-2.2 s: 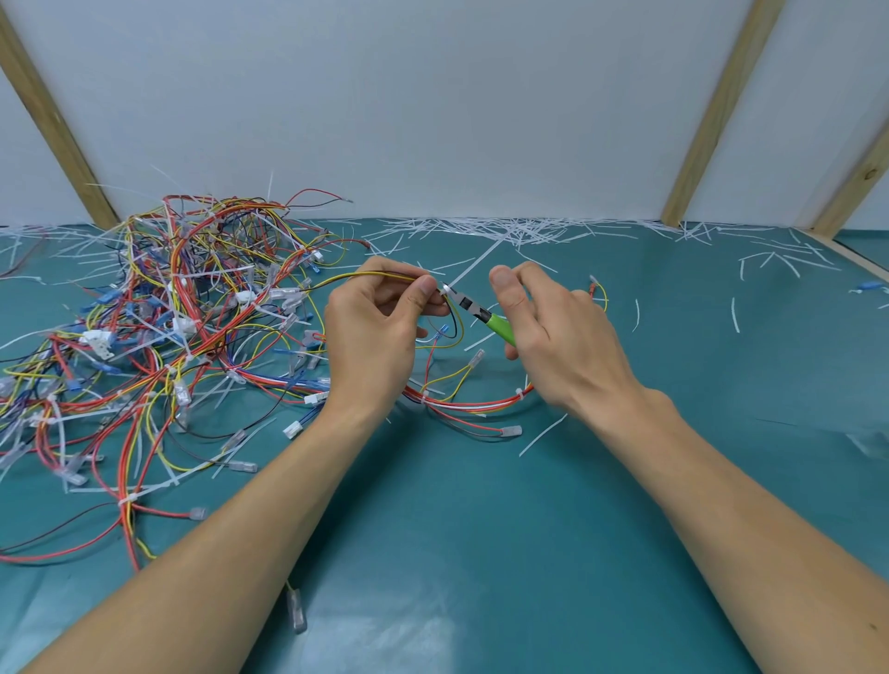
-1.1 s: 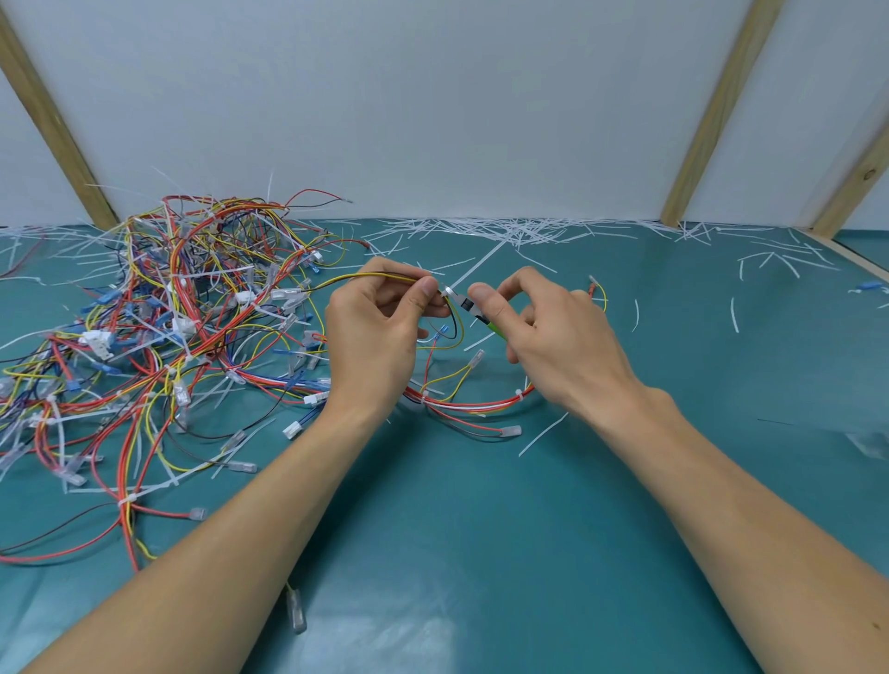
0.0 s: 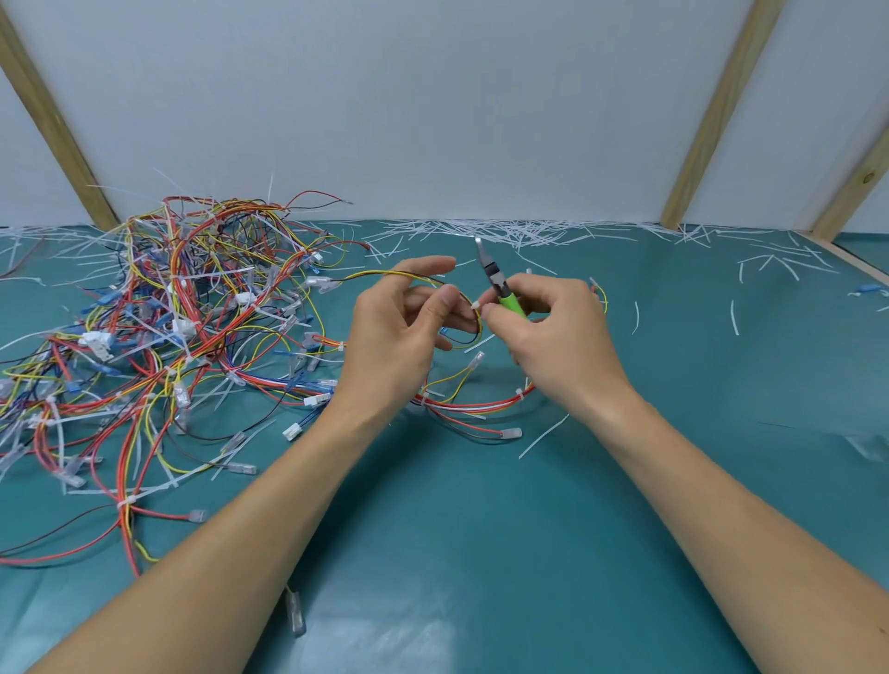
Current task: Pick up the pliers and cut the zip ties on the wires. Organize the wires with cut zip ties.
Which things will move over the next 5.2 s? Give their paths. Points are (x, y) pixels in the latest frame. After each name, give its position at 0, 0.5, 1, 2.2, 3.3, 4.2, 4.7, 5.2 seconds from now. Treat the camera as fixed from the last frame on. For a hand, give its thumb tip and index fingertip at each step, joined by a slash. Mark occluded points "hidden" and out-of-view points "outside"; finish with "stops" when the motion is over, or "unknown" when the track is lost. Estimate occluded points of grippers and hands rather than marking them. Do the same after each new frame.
green-handled cutting pliers: (510, 300) (517, 298) (613, 274) (560, 260) (468, 415) stops
red and yellow wire harness with trimmed ties: (453, 396) (456, 397) (484, 405) (417, 323) (470, 308) (537, 285) (537, 285) (491, 271)
left hand: (447, 287)/(450, 269) (449, 301)/(472, 284) (418, 297)/(408, 341) (339, 243)/(332, 244) (431, 278)/(434, 255) (458, 290)/(469, 307) (418, 273)/(431, 283) (490, 319)/(482, 313)
right hand: (488, 302)/(478, 310) (491, 302)/(495, 310) (587, 253)/(590, 262) (531, 244)/(538, 289) (450, 315)/(478, 275) (537, 278)/(533, 279) (541, 261)/(533, 255) (509, 263)/(491, 240)

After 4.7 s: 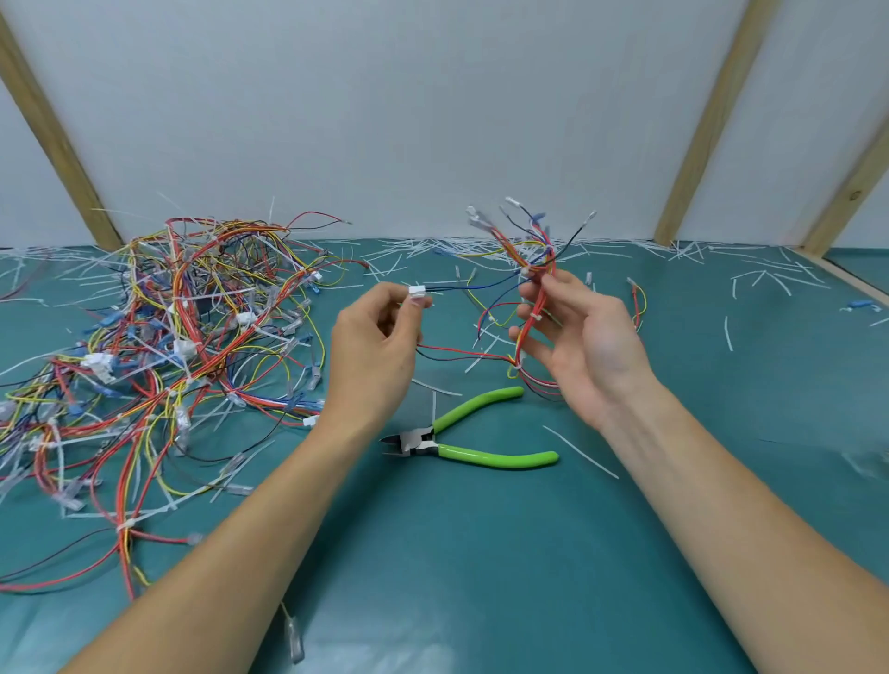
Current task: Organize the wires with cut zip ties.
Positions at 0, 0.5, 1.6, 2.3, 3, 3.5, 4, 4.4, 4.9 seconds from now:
red and yellow wire harness with trimmed ties: (532, 306) (487, 292) (447, 286) (518, 271) (458, 287) (386, 271) (460, 217) (464, 218) (435, 236)
left hand: (416, 294)/(429, 304) (486, 339)/(479, 333) (391, 268)/(410, 264) (443, 299)/(457, 306) (460, 315)/(468, 302) (383, 277)/(392, 265) (410, 271)/(443, 297) (420, 271)/(439, 293) (365, 277)/(388, 298)
right hand: (536, 282)/(528, 276) (505, 284)/(487, 262) (497, 305)/(485, 326) (520, 277)/(511, 259) (479, 306)/(456, 298) (453, 366)/(447, 362) (513, 286)/(499, 281) (516, 285)/(502, 279) (504, 306)/(476, 300)

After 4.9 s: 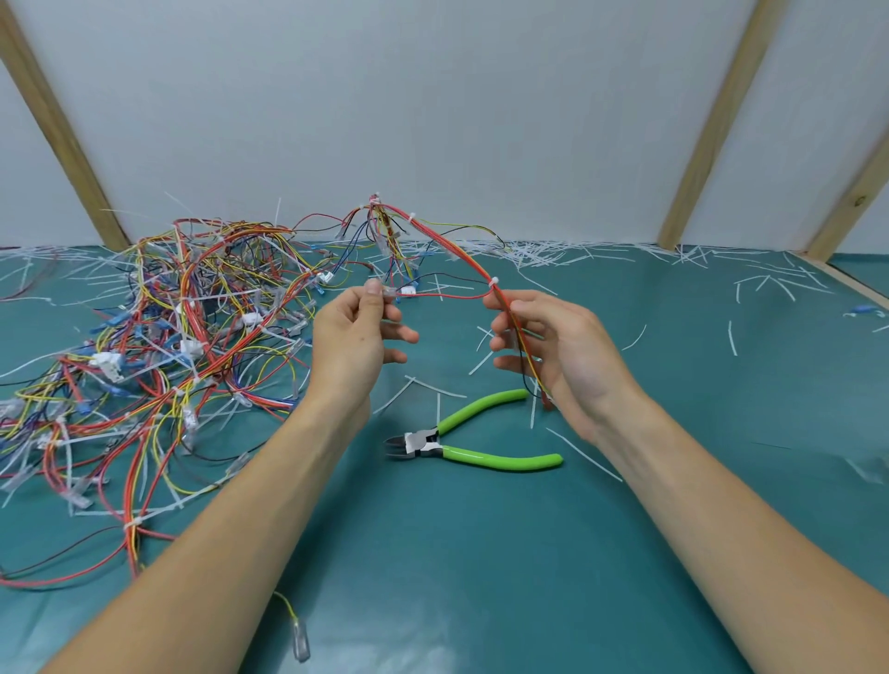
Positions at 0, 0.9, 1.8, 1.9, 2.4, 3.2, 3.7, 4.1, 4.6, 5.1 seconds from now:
red and yellow wire harness with trimmed ties: (442, 239) (476, 216) (541, 245) (555, 245) (415, 348) (497, 384) (565, 320) (667, 329) (692, 350) (692, 318)
left hand: (372, 279)/(395, 300) (431, 310)/(448, 326) (472, 324)/(506, 346) (479, 320)/(506, 362) (394, 296)/(436, 327) (523, 371)/(553, 398) (536, 360)/(550, 382) (655, 384)/(660, 373) (649, 392)/(673, 348) (356, 305)/(363, 299)
right hand: (510, 308)/(481, 303) (510, 300)/(501, 279) (543, 297)/(548, 285) (552, 302)/(546, 282) (487, 381)/(479, 420) (524, 314)/(513, 334) (644, 265)/(644, 268) (690, 249)/(683, 260) (698, 288)/(706, 274) (530, 269)/(518, 247)

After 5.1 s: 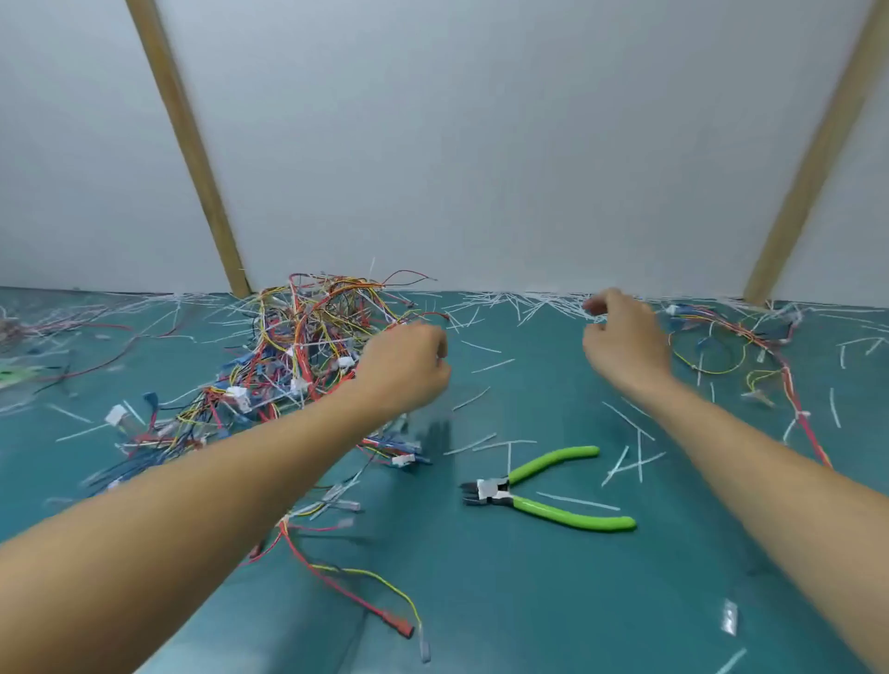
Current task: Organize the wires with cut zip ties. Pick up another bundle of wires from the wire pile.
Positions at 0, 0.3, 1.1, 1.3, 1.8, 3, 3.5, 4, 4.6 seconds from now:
red and yellow wire harness with long zip ties: hidden (339, 338) (358, 320) (359, 365) (354, 349) (335, 339) (364, 344) (384, 365) (435, 307)
left hand: (437, 356)/(443, 350) (365, 331)/(362, 330) (414, 241)/(404, 260) (433, 320)/(436, 327) (368, 352)/(360, 360) (333, 329)/(308, 350) (355, 283)/(377, 282) (355, 367)/(356, 363) (353, 321)/(362, 310)
right hand: (602, 327)/(590, 305) (515, 371)/(502, 371) (524, 352)/(508, 372) (517, 342)/(500, 368) (379, 351)/(366, 341) (377, 362)/(369, 367) (355, 350)/(361, 351) (372, 354)/(371, 378) (504, 249)/(489, 242)

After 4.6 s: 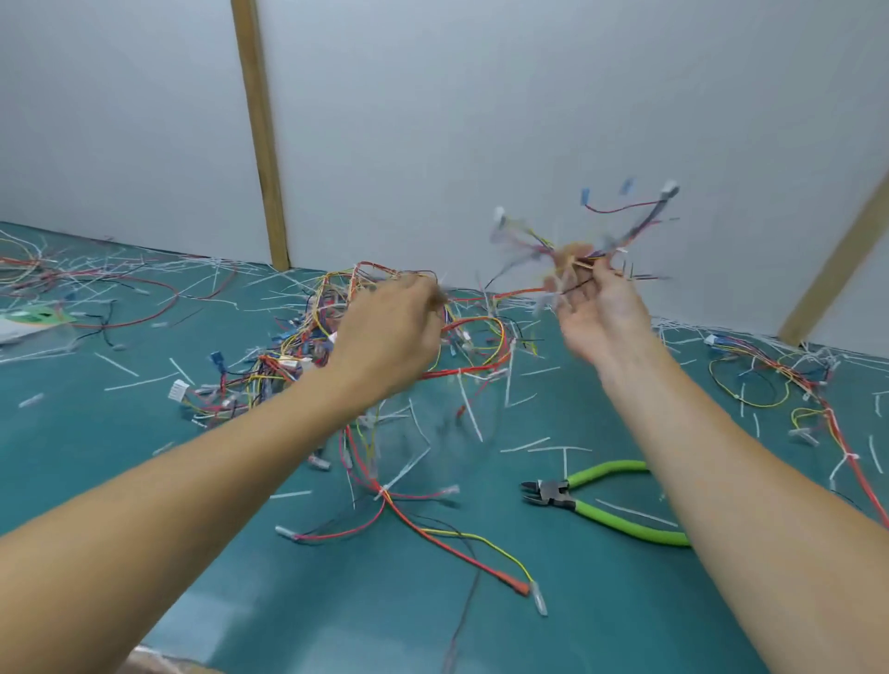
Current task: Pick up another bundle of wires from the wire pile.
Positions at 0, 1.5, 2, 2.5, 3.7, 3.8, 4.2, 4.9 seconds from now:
red and yellow wire harness with long zip ties: (514, 306) (552, 379) (501, 362) (505, 388) (517, 397) stops
left hand: (435, 309)/(439, 299) (530, 361)/(536, 367) (473, 292)/(466, 308) (444, 362)/(462, 366) (477, 397)/(503, 386) (469, 396)/(490, 388) (493, 387)/(500, 391) (493, 378)/(489, 384)
right hand: (584, 257)/(576, 249) (645, 330)/(681, 287) (560, 380)/(553, 372) (535, 405)/(530, 399) (518, 412)/(503, 377) (512, 412)/(501, 379) (541, 385)/(536, 388) (533, 391)/(532, 398)

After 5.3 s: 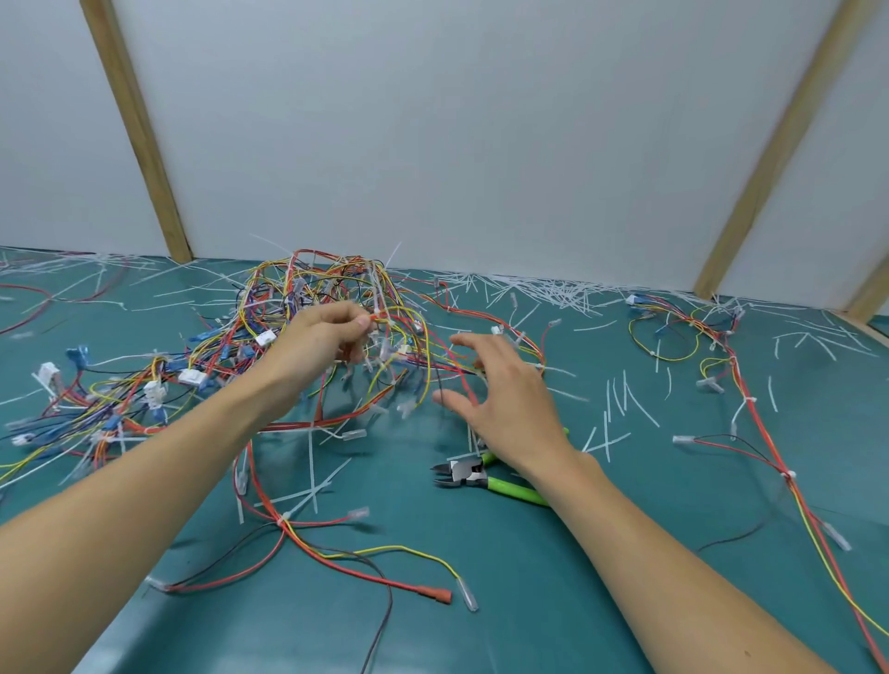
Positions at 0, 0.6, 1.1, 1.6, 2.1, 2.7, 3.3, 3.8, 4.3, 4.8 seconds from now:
red and yellow wire harness with long zip ties: (417, 354) (413, 363) (418, 361) (425, 358) (433, 365) (429, 370) (416, 339) (412, 367) (406, 355) (399, 337)
left hand: (367, 319)/(368, 336) (382, 320)/(393, 346) (405, 347)/(417, 347) (410, 337)/(414, 350) (417, 352)/(415, 354) (405, 378)/(426, 358) (344, 361)/(357, 352) (406, 362)/(358, 380) (340, 296)/(358, 334) (307, 280)/(334, 302)
right hand: (435, 391)/(449, 347) (447, 366)/(449, 370) (475, 348)/(465, 362) (462, 350)/(456, 363) (466, 355)/(456, 370) (481, 344)/(480, 370) (500, 317)/(491, 314) (462, 392)/(453, 388) (484, 351)/(487, 374) (503, 337)/(498, 338)

